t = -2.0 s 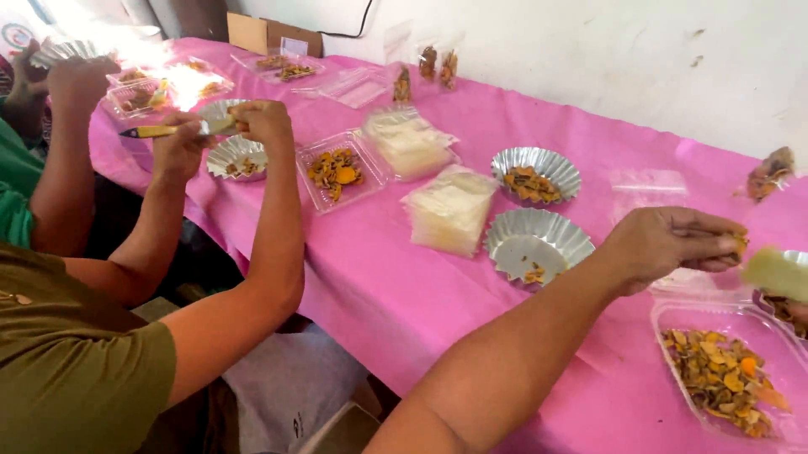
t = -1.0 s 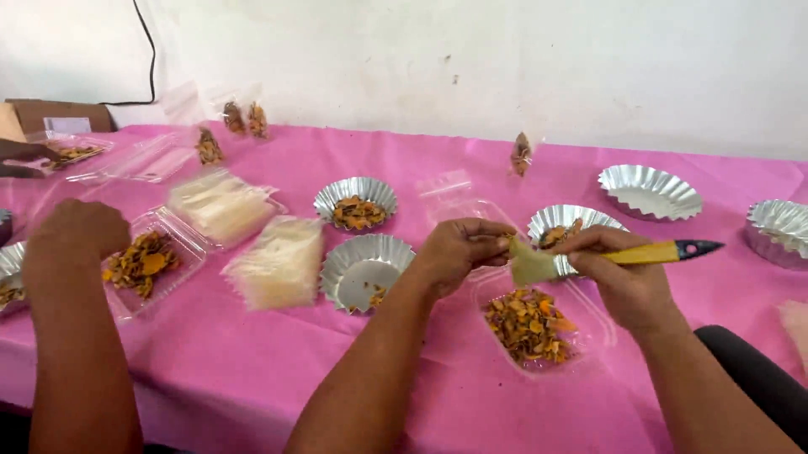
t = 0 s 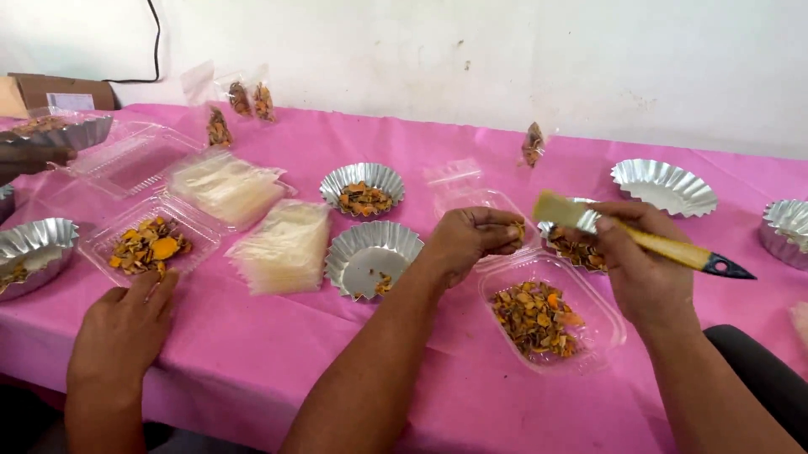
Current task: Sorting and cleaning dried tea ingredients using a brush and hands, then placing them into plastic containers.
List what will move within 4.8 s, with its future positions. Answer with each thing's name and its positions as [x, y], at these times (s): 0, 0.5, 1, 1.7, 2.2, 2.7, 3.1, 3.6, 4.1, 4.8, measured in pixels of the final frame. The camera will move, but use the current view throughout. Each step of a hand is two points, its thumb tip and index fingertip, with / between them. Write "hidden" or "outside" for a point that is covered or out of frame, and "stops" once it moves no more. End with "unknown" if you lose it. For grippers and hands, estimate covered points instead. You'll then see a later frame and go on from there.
yellow-handled brush: [638, 238] [621, 249] [630, 238] [658, 235] [619, 221] [591, 212] [630, 226] [655, 230] [650, 228] [646, 232]
left hand: [516, 234]/[520, 222] [510, 235]/[517, 228] [520, 240]/[527, 232] [507, 258]/[514, 257] [523, 249]/[516, 265] [510, 252]/[501, 264] [497, 256]/[497, 262] [486, 258]/[489, 265] [483, 243]/[480, 256] [375, 275]/[374, 280]
right hand: [597, 226]/[592, 216] [574, 236]/[569, 226] [589, 223]/[586, 217] [613, 214]/[609, 212] unknown

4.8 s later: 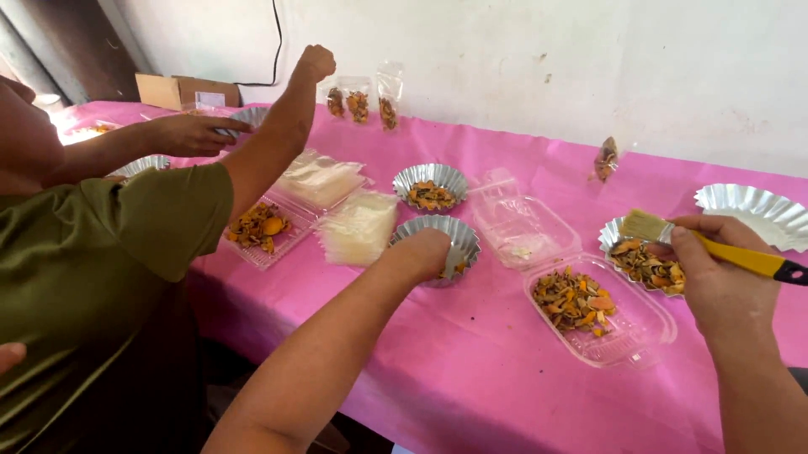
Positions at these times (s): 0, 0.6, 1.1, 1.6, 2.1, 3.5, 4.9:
yellow-handled brush: [715, 248] [698, 244] [675, 237] [668, 237] [604, 320] [568, 359] [568, 359]
fluted metal tin with a few scraps: [438, 248] [441, 251] [453, 265] [453, 277] [468, 272] stops
stack of small plastic bags: [357, 227] [357, 227] [357, 227] [357, 227] [357, 227] [371, 228] [374, 229]
left hand: [435, 266]/[433, 271] [421, 272]/[425, 275] [436, 290]/[469, 303] [409, 256]/[445, 253] [337, 345]/[368, 297] [339, 222]/[340, 219] [417, 299]/[414, 272]
right hand: [678, 227]/[677, 226] [677, 226]/[671, 223] [675, 230]/[672, 224] [677, 231]/[671, 223] [613, 326]/[579, 295] [383, 242]/[395, 221] [555, 210]/[562, 195]

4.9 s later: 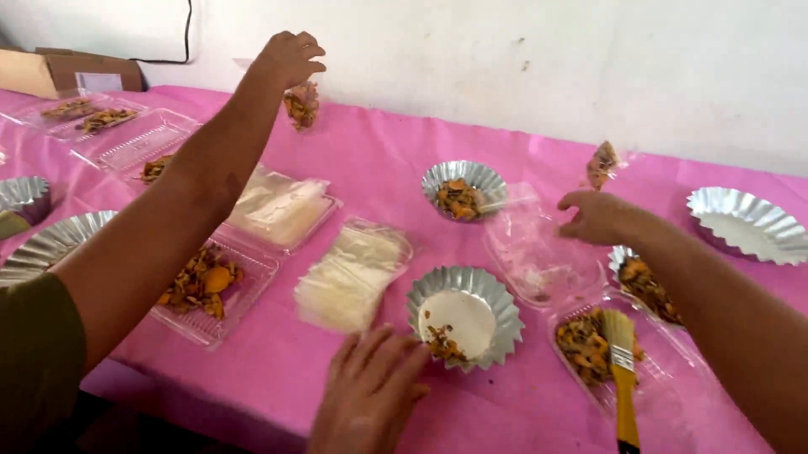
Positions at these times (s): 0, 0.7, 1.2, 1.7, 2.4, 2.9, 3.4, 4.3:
clear clamshell container of dried slices: [619, 353] [630, 416] stops
fluted metal tin of dried slices: [644, 284] [786, 316] [793, 323] [762, 372] stops
left hand: [430, 385]/[425, 353] [448, 381]/[467, 378] [485, 397]/[497, 385] [340, 387]/[303, 346] [312, 366]/[281, 328] [303, 343]/[284, 323] [305, 334]/[305, 312] [327, 322]/[280, 296]
right hand: [557, 230]/[559, 209] [693, 324]/[684, 318] [678, 314]/[677, 286] [508, 292]/[509, 260] [404, 249]/[415, 224] [399, 221]/[394, 213] [378, 241]/[373, 219] [652, 354]/[632, 297]

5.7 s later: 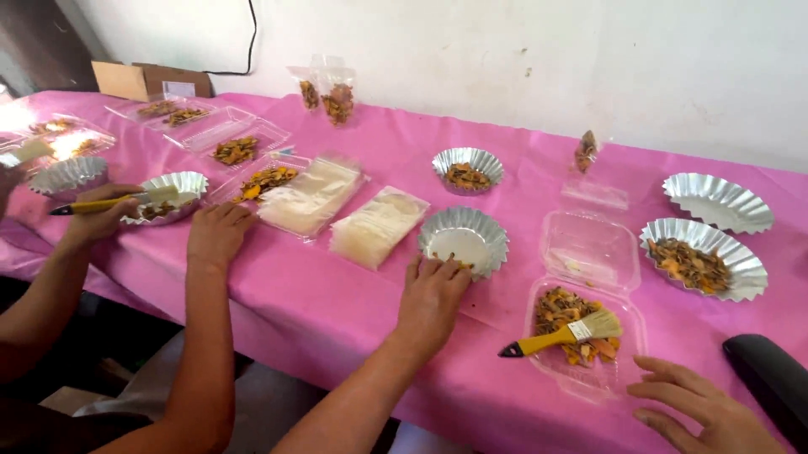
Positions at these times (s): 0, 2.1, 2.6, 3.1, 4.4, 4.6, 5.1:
left hand: [452, 286]/[464, 281] [462, 297]/[466, 279] [474, 290]/[473, 277] [467, 279]/[470, 280] [459, 267]/[466, 268] [458, 272]/[465, 272] [446, 285]/[456, 278]

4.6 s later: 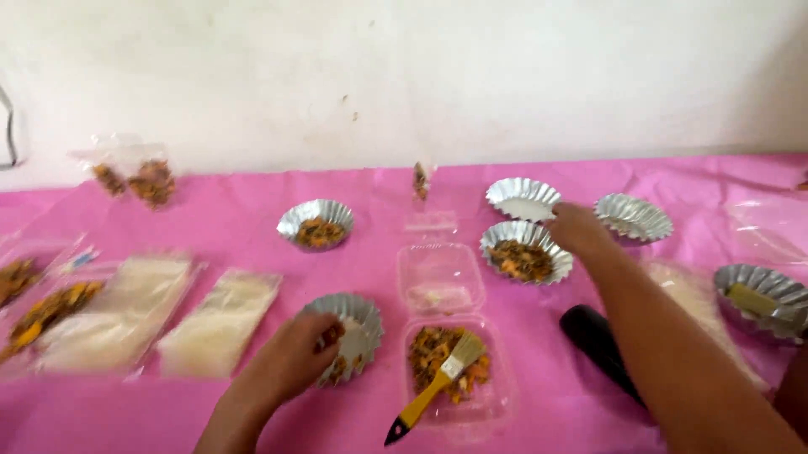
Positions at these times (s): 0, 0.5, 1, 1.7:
nearly empty fluted metal tin: [633, 218] [633, 218] [622, 208] [519, 194]
left hand: [330, 345]/[340, 340] [326, 359]/[336, 345] [329, 357]/[338, 344] [327, 368]/[338, 353]
right hand: [546, 221]/[554, 216] [552, 211]/[557, 217] [606, 206]/[606, 209] [546, 179]/[564, 180]

